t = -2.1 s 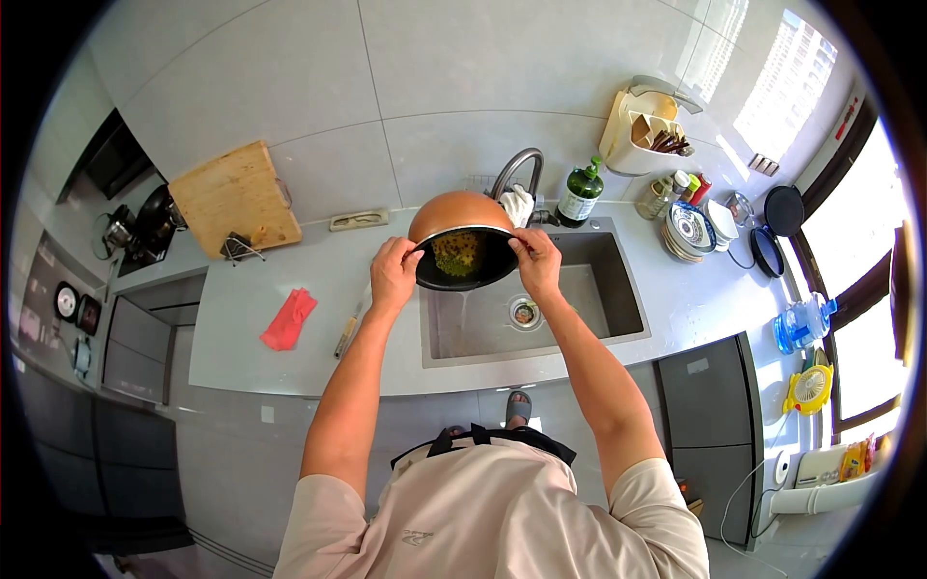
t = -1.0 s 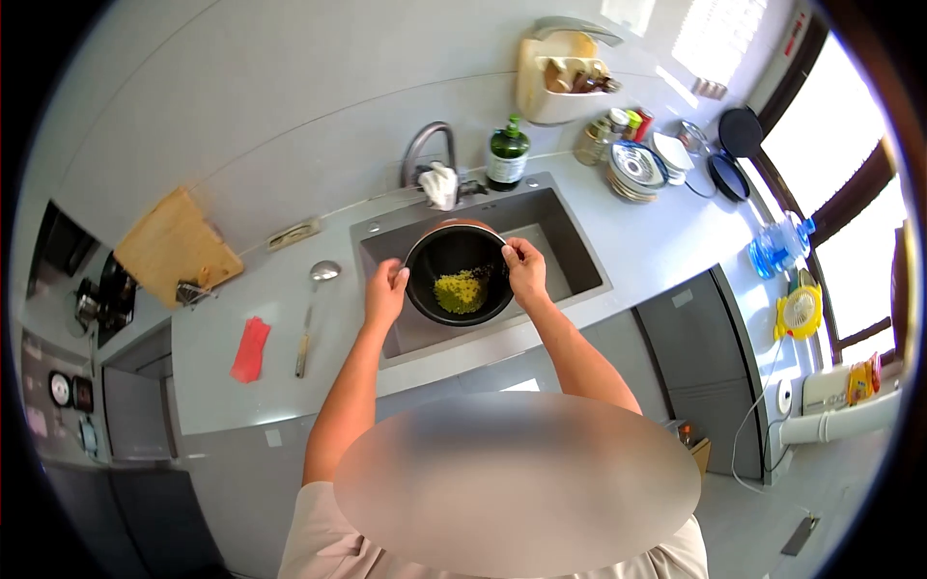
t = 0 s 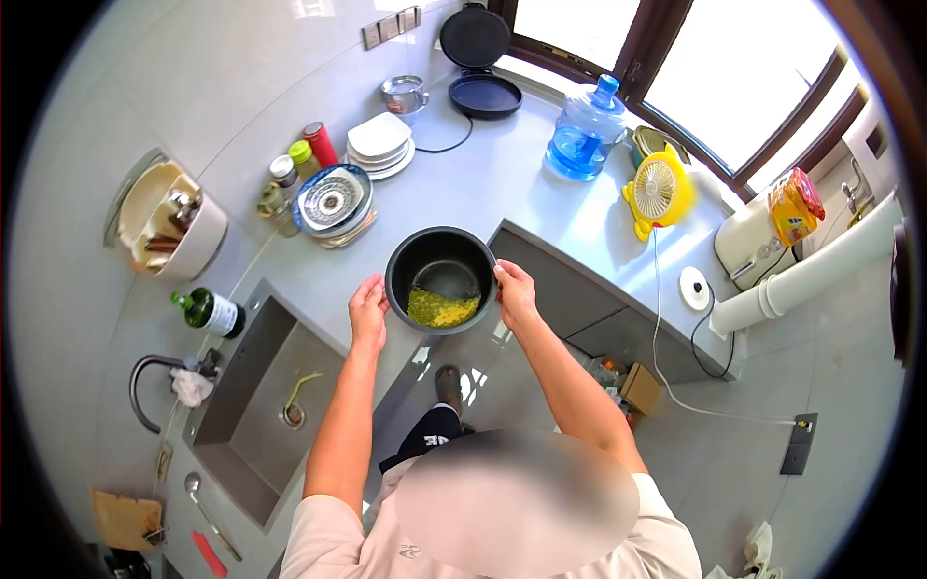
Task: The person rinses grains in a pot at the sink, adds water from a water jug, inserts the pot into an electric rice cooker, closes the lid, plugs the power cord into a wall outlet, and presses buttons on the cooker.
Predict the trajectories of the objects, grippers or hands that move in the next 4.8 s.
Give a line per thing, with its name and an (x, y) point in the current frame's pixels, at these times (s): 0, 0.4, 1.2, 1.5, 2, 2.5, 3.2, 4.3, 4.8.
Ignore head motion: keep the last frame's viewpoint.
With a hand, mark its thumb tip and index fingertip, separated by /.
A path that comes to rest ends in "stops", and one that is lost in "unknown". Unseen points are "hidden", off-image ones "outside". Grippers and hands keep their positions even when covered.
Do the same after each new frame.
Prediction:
black and copper inner pot: (440, 279) (462, 215) (457, 186) stops
left hand: (377, 284)/(378, 274) (408, 206)/(409, 202) (420, 176)/(414, 172) (465, 148)/(456, 139) (602, 103)/(590, 84) (605, 111)/(587, 89) stops
right hand: (494, 267)/(492, 261) (511, 203)/(512, 202) (508, 168)/(505, 169) (531, 159)/(530, 153) (611, 80)/(617, 72) (610, 81)/(611, 67) (605, 81)/(604, 70) (605, 81)/(605, 68) (599, 78)/(600, 63)

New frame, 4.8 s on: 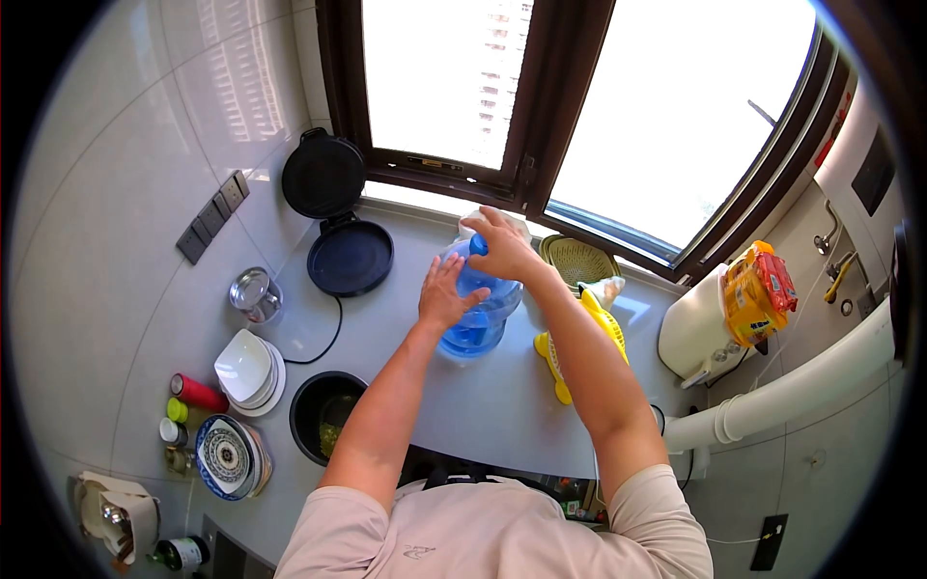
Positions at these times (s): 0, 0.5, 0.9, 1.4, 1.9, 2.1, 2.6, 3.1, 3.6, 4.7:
large blue water jug: (478, 304) (478, 304) (478, 304) (478, 304) (478, 304) (478, 304) (478, 304) (480, 295) (463, 307) (444, 423)
blue jug cap: (479, 245) (481, 243) (480, 246) (496, 233) (520, 338) (509, 372) (511, 374) (513, 376) (516, 378) hidden
right hand: (466, 258)/(467, 223) (478, 263)/(478, 225) (466, 259)/(465, 226) (492, 249)/(486, 216) (511, 351)/(523, 324) (504, 383)/(512, 356) (492, 359)/(505, 338) (502, 301)/(494, 313) (498, 301)/(484, 313) (399, 415)/(440, 389)

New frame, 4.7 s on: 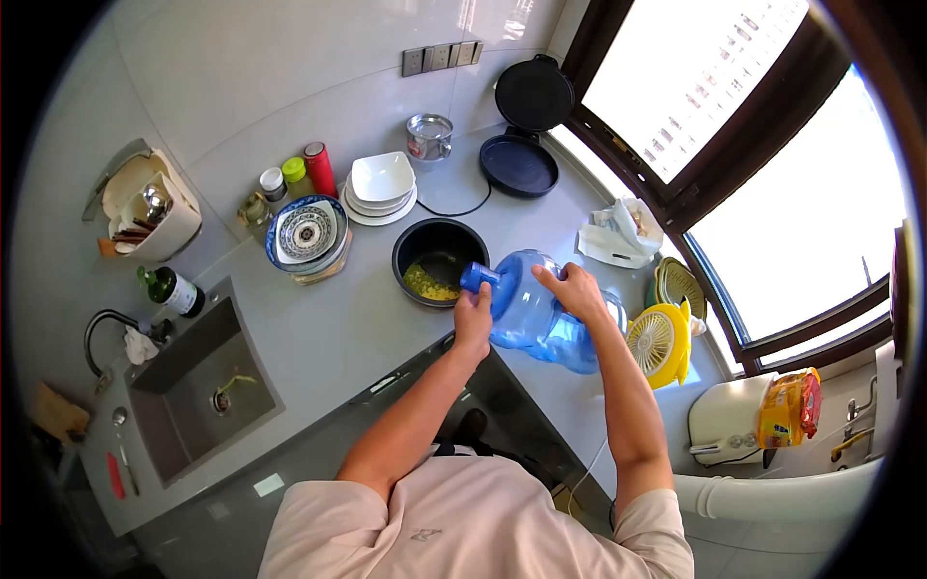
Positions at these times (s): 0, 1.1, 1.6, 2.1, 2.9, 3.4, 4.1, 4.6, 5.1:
large blue water jug: (547, 310) (538, 308) (547, 309) (547, 307) (552, 300) (552, 297) (550, 293) stops
left hand: (486, 283)/(488, 282) (499, 305)/(494, 279) (493, 299)/(491, 281) (491, 300)/(489, 282) stops
right hand: (536, 268)/(563, 282) (522, 260)/(556, 290) (512, 265)/(553, 291) (507, 265)/(550, 290) (505, 263)/(548, 285) (501, 261)/(545, 281) (496, 259)/(542, 272) (495, 258)/(540, 268) (496, 258)/(541, 265)

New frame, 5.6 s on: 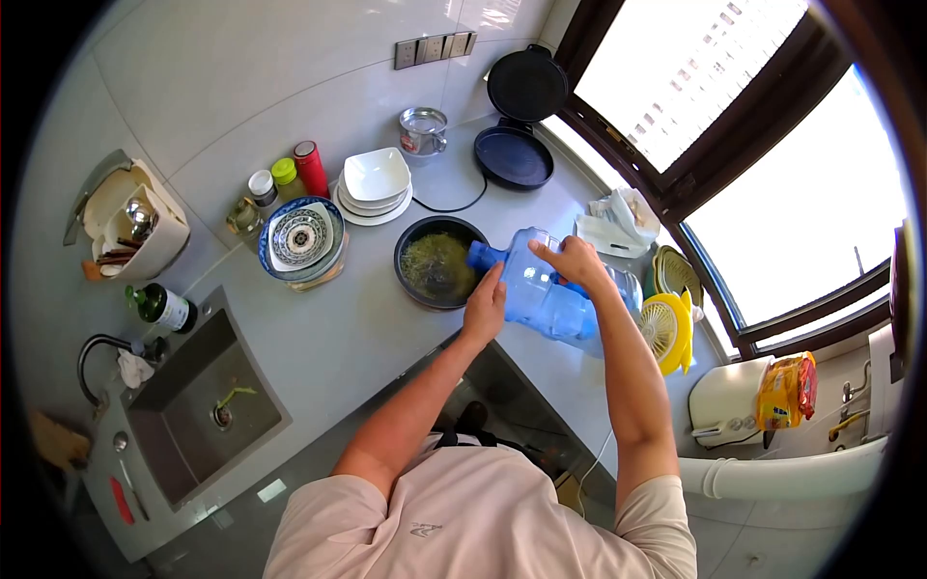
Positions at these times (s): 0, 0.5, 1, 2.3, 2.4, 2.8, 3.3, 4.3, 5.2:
large blue water jug: (558, 294) (561, 261) (585, 239) (594, 245) stops
blue jug cap: hidden hidden (604, 319) (603, 316) (622, 302) (676, 226) (653, 206) (646, 205) (644, 205)
left hand: (503, 283)/(500, 264) (526, 263)/(495, 239) (571, 254)/(556, 220) (577, 318)/(579, 291) (588, 311)/(593, 285) (620, 236)/(624, 210) stops
right hand: (531, 243)/(562, 267) (597, 220)/(589, 239) (635, 246)/(624, 249) (588, 326)/(598, 308) (604, 312)/(617, 294) (661, 231)/(671, 214) (647, 213)/(647, 193) (682, 205)/(662, 202) (680, 211)/(670, 203)

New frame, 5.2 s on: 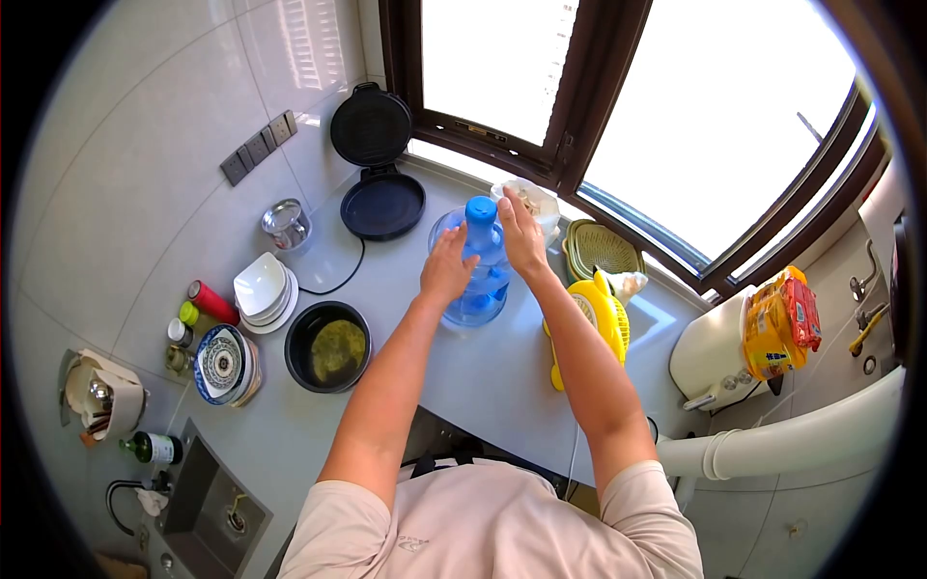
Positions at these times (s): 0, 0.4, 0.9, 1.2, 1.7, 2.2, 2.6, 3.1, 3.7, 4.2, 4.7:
black and copper inner pot: (329, 346) (329, 346) (329, 346) (329, 346) (327, 347) (276, 406) (225, 529) outside hidden hidden hidden
right hand: (509, 201)/(506, 193) (510, 205)/(519, 188) (456, 249)/(454, 240) (369, 321)/(368, 314) (357, 311)/(360, 310) (292, 353)/(296, 361) (212, 480)/(219, 488) outside unknown

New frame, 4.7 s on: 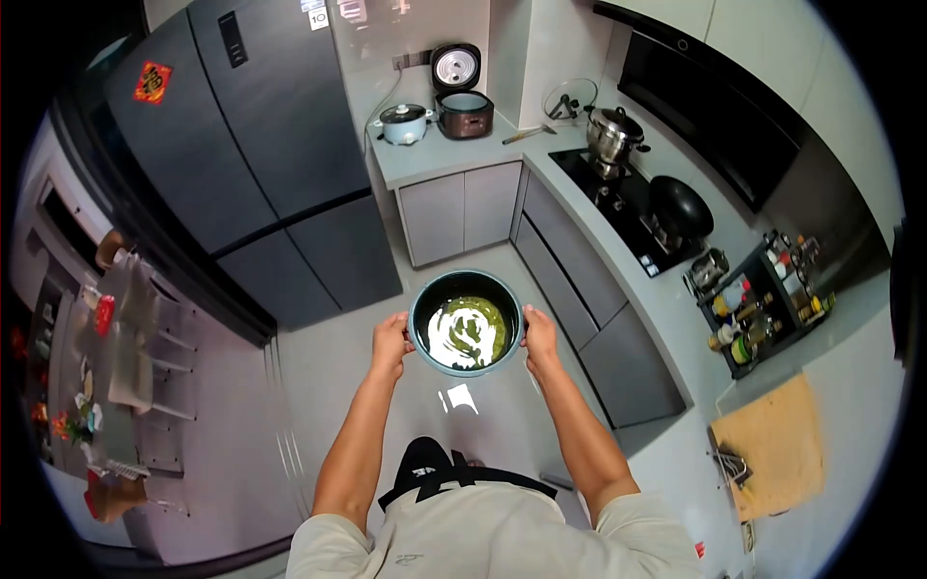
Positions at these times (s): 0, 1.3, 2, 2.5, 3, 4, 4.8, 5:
black and copper inner pot: (465, 323) (470, 94) (463, 80) (464, 95) (464, 98) stops
left hand: (403, 316)/(417, 318) (438, 93)/(445, 94) (436, 80)/(442, 81) (440, 92)/(446, 95) (440, 100)/(444, 102) (448, 103)/(438, 107) (452, 110)/(443, 115) (454, 109)/(445, 113)
right hand: (528, 306)/(517, 316) (499, 88)/(496, 94) (488, 73)/(485, 77) (485, 89)/(485, 96) (484, 91)/(485, 97) (488, 103)/(493, 101) (493, 102)/(497, 107) (494, 104)/(498, 109)

